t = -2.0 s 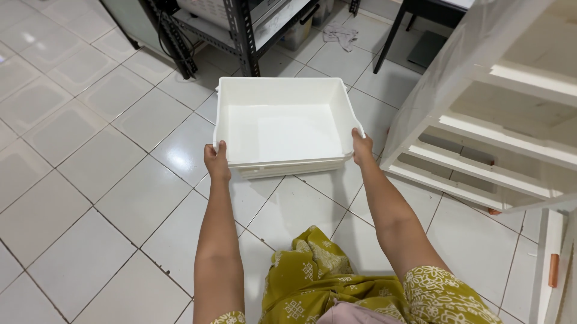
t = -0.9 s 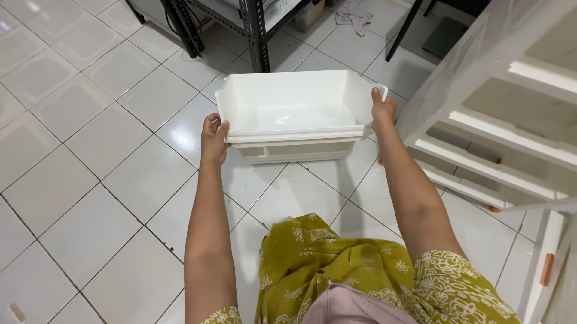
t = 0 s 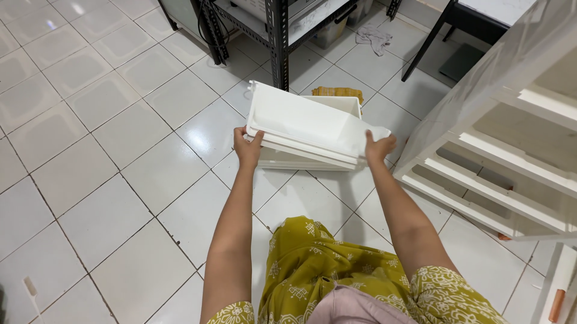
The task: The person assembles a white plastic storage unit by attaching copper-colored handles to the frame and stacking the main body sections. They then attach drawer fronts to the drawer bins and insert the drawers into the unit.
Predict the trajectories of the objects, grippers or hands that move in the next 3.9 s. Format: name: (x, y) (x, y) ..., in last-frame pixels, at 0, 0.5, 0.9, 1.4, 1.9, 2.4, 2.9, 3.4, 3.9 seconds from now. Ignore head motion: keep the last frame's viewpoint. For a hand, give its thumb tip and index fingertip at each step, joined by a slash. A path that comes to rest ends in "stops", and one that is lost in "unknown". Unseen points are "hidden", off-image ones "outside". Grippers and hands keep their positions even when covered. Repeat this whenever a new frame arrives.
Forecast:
white plastic drawer bin: (311, 121) (308, 122) (312, 117) (310, 129) (315, 134) (315, 132) (306, 124) (329, 85) (336, 102)
white plastic drawer bin: (302, 151) (297, 153) (299, 158) (261, 121) (260, 150) (262, 150) (259, 165) (265, 132) (271, 135)
left hand: (262, 132)/(250, 132) (257, 136)/(244, 132) (253, 145)/(240, 142) (262, 157)/(252, 152) (261, 120)/(246, 116) (265, 129)/(245, 121) (251, 131)/(229, 127) (236, 134)/(217, 138) (246, 146)/(230, 142)
right hand: (368, 130)/(393, 133) (309, 147)/(313, 144) (311, 151)/(318, 147) (304, 90)/(293, 103) (268, 132)/(274, 134) (279, 136)/(281, 132) (295, 129)/(297, 122) (350, 91)/(358, 78) (365, 124)/(372, 108)

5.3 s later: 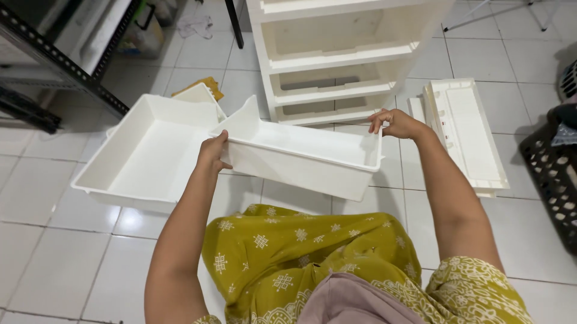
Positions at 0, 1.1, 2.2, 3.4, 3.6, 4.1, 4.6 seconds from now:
white plastic drawer bin: (298, 153) (328, 166) (420, 181) (353, 168) (393, 190) stops
ribbed white drawer front with copper handle: (467, 133) (467, 133) (467, 133) (451, 124) (428, 119) (393, 122) (360, 161)
left hand: (226, 130)/(226, 139) (232, 173)/(234, 174) (346, 179)/(343, 164) (286, 177)/(293, 168) (369, 181)/(371, 151) (339, 161)/(333, 147) (304, 185)/(301, 170)
right hand: (382, 135)/(378, 134) (382, 153)/(380, 148) (392, 150)/(402, 136) (481, 160)/(477, 158) (442, 150)/(436, 149) (434, 121)/(456, 111) (430, 142)/(443, 133)

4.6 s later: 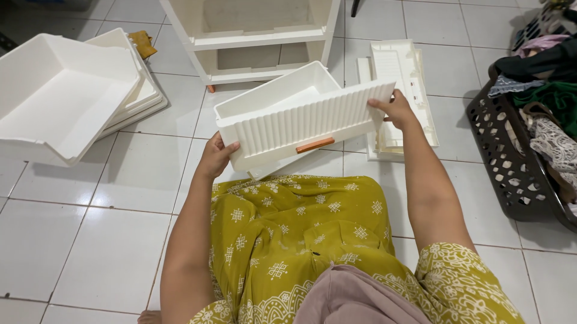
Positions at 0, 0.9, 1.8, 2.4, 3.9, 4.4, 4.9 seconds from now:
white plastic drawer bin: (279, 99) (279, 99) (288, 126) (280, 115) (290, 110) (268, 113) (252, 119)
ribbed white drawer front with copper handle: (305, 124) (317, 144) (375, 136) (395, 93) (354, 74) (336, 78) (301, 75)
left hand: (238, 145)/(237, 131) (256, 171)/(260, 154) (244, 122)/(235, 113) (224, 128)/(215, 136) (279, 70)/(277, 62) (227, 68)/(225, 65) (179, 87)/(176, 84)
right hand: (370, 101)/(385, 94) (348, 121)/(353, 126) (397, 113)/(398, 117) (404, 91)/(415, 80) (352, 105)/(364, 89) (347, 104)/(359, 86) (320, 105)/(331, 85)

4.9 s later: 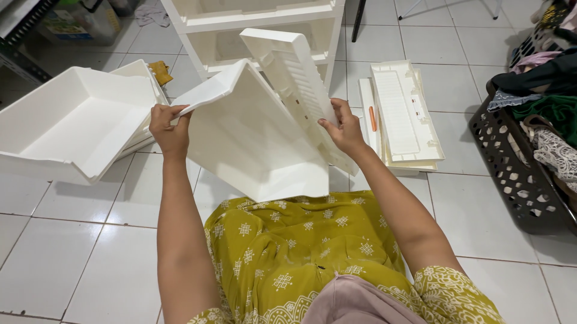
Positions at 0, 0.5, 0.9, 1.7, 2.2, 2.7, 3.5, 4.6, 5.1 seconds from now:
white plastic drawer bin: (254, 135) (263, 134) (271, 130) (283, 126) (291, 129) (294, 138) (281, 141) (282, 140) (255, 147)
ribbed white drawer front with copper handle: (299, 95) (311, 87) (323, 90) (334, 94) (339, 93) (338, 93) (334, 102) (324, 90) (278, 94)
left hand: (191, 109)/(188, 106) (222, 108)/(221, 106) (243, 102)/(244, 99) (262, 94)/(269, 88) (280, 89)/(285, 78) (290, 89)/(293, 83) (284, 95)/(287, 94) (259, 96)/(268, 83) (208, 113)/(206, 102)
right hand: (319, 121)/(329, 102) (330, 115)/(341, 97) (332, 120)/(344, 103) (339, 120)/(350, 107) (347, 112)/(357, 98) (345, 112)/(354, 99) (345, 112)/(351, 97) (330, 114)/(339, 95) (326, 141)/(326, 121)

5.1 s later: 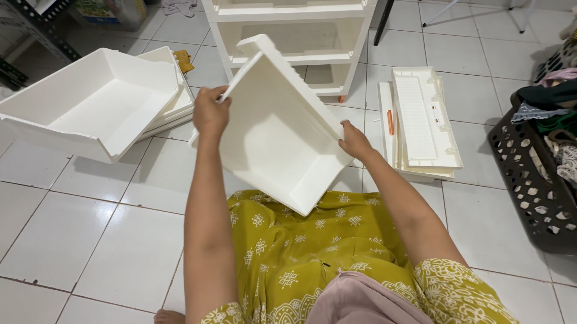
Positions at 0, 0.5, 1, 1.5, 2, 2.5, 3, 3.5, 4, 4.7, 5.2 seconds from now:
white plastic drawer bin: (270, 140) (262, 141) (276, 156) (277, 159) (270, 162) (270, 160) (267, 157) (266, 151) (266, 131) (284, 137) (284, 159)
ribbed white drawer front with copper handle: (298, 90) (278, 96) (280, 111) (284, 119) (280, 121) (279, 120) (278, 116) (276, 104) (290, 72) (285, 70) (276, 107)
left hand: (229, 100)/(228, 89) (199, 117)/(195, 106) (213, 143)/(207, 137) (220, 147)/(214, 145) (306, 146)/(298, 139) (337, 154)/(335, 149) (336, 146)/(335, 119) (328, 124)/(326, 100) (285, 79)/(283, 56) (228, 91)/(224, 83) (211, 127)/(208, 122)
right hand: (340, 142)/(342, 122) (341, 143)/(348, 128) (344, 132)/(350, 116) (345, 132)/(348, 121) (347, 127)/(343, 123) (347, 128)/(341, 123) (344, 122)/(338, 118) (337, 107)/(338, 96) (356, 89)/(356, 81) (350, 120)/(351, 124) (338, 119)/(348, 108)

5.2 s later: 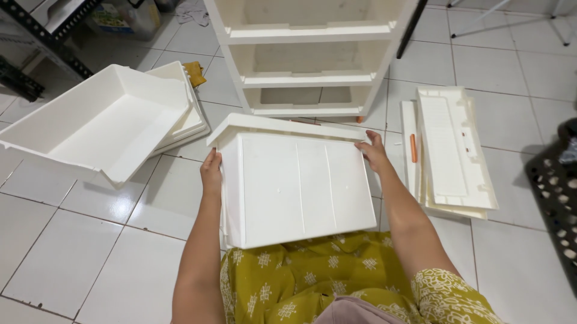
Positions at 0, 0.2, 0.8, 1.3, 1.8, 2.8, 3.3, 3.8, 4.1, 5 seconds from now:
white plastic drawer bin: (296, 187) (301, 193) (301, 196) stops
ribbed white drawer front with copper handle: (288, 129) (288, 134) (294, 137) (302, 137) (301, 141) (294, 139) (295, 141) (295, 141) (292, 140) (302, 141)
left hand: (219, 155)/(217, 148) (220, 161)/(219, 154) (227, 165)/(228, 160) (236, 158)/(238, 152) (239, 162)/(240, 155) (235, 159)/(235, 156) (235, 160)/(237, 157) (233, 159)/(233, 156) (229, 158)/(231, 151) (226, 159)/(230, 152)
right hand: (356, 144)/(367, 130) (351, 144)/(358, 126) (363, 143)/(366, 132) (380, 151)/(386, 139) (381, 156)/(385, 144) (371, 159)/(369, 146) (377, 162)/(374, 145) (378, 167)/(373, 147) (367, 164)/(364, 143) (335, 162)/(337, 141)

